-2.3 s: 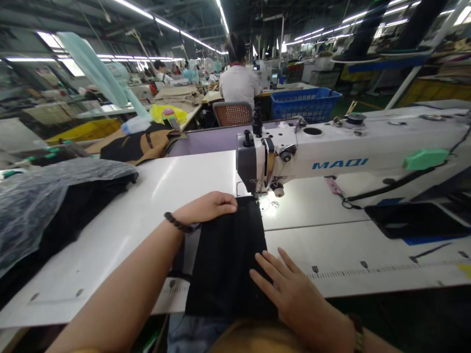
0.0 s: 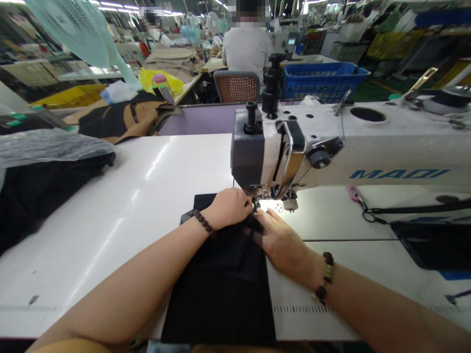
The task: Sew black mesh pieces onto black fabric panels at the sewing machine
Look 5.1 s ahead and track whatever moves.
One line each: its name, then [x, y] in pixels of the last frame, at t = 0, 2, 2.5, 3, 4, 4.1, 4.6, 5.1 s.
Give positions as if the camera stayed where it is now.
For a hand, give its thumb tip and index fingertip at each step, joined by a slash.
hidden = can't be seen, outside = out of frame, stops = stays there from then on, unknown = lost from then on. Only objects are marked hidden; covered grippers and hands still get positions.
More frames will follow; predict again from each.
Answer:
black fabric panel with mesh pocket: [222, 275] [222, 261] [221, 260] [220, 283] [223, 279] [223, 278] [223, 273] [224, 256]
left hand: [250, 201]/[245, 205] [252, 187]/[253, 183] unknown
right hand: [257, 235]/[251, 235] [258, 235]/[247, 226] [257, 251]/[247, 242] [260, 314]/[246, 295] [259, 314]/[246, 295] [260, 313]/[246, 294] [261, 288]/[247, 276] [259, 254]/[245, 244]

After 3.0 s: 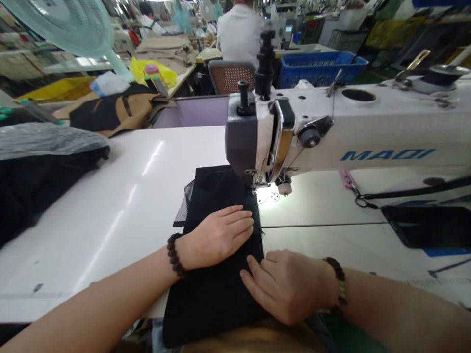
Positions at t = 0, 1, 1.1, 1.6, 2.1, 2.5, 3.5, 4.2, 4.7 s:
black fabric panel with mesh pocket: [219, 265] [221, 262] [221, 261] [221, 257] [222, 242] [220, 237] [228, 238] [256, 255] [253, 255]
left hand: [248, 235]/[255, 230] [252, 242]/[258, 236] [251, 242]/[258, 236] [249, 231]/[257, 226] [248, 209]/[252, 207] [249, 199]/[252, 198] [248, 198]/[252, 199] [255, 217]/[256, 216] [255, 218]/[256, 214]
right hand: [256, 291]/[244, 275] [256, 291]/[244, 275] [256, 290]/[244, 275] [257, 269]/[244, 259] [255, 239]/[242, 231] [257, 229]/[242, 220] [267, 219]/[249, 216] [282, 193]/[271, 196] [281, 194]/[270, 194]

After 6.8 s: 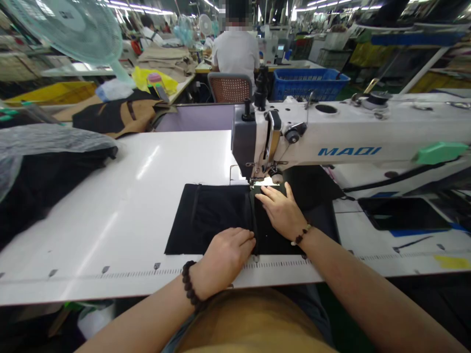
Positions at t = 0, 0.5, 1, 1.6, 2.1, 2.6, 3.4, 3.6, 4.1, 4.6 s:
black fabric panel with mesh pocket: [258, 218] [258, 216] [258, 218] [256, 218] [256, 213] [251, 202] [244, 186] [243, 183] [236, 173] [233, 176]
left hand: [256, 246]/[258, 243] [251, 257]/[257, 251] [251, 260]/[257, 252] [256, 262]/[265, 254] [254, 256]/[263, 249] [252, 234]/[258, 230] [251, 207]/[254, 206] [249, 202]/[254, 201] [244, 192]/[249, 193] [230, 170]/[227, 168]

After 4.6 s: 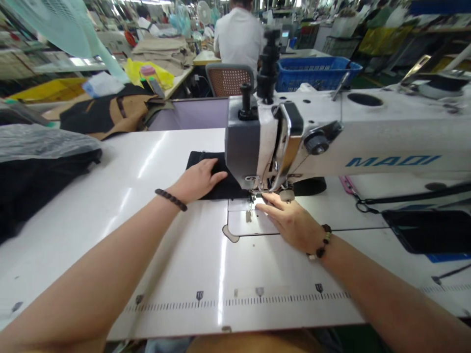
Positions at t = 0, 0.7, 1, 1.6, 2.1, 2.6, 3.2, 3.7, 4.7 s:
black fabric panel with mesh pocket: [232, 184] [219, 219] [220, 215] [220, 211] [219, 202] [216, 198] [217, 183] [216, 173] [214, 172]
left hand: [228, 178]/[226, 174] [257, 270]/[268, 253] [274, 274]/[271, 266] [266, 277]/[273, 258] [252, 265]/[263, 255] [253, 255]/[263, 244] [252, 228]/[258, 222] [252, 210]/[255, 209] [246, 206]/[246, 213]
right hand: [272, 213]/[257, 207] [287, 323]/[271, 297] [295, 312]/[278, 292] [303, 302]/[276, 293] [271, 285]/[254, 279] [270, 275]/[257, 279] [260, 241]/[255, 245] [258, 222]/[253, 221] [258, 233]/[254, 235]

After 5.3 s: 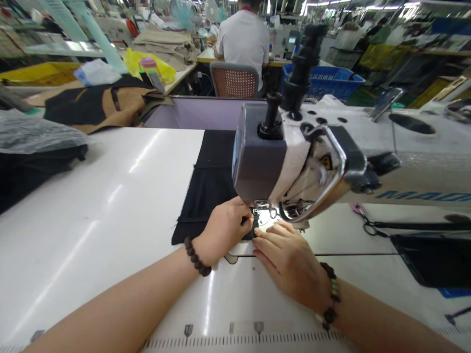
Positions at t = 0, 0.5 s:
right hand: [256, 248]/[252, 250] [260, 240]/[250, 238]

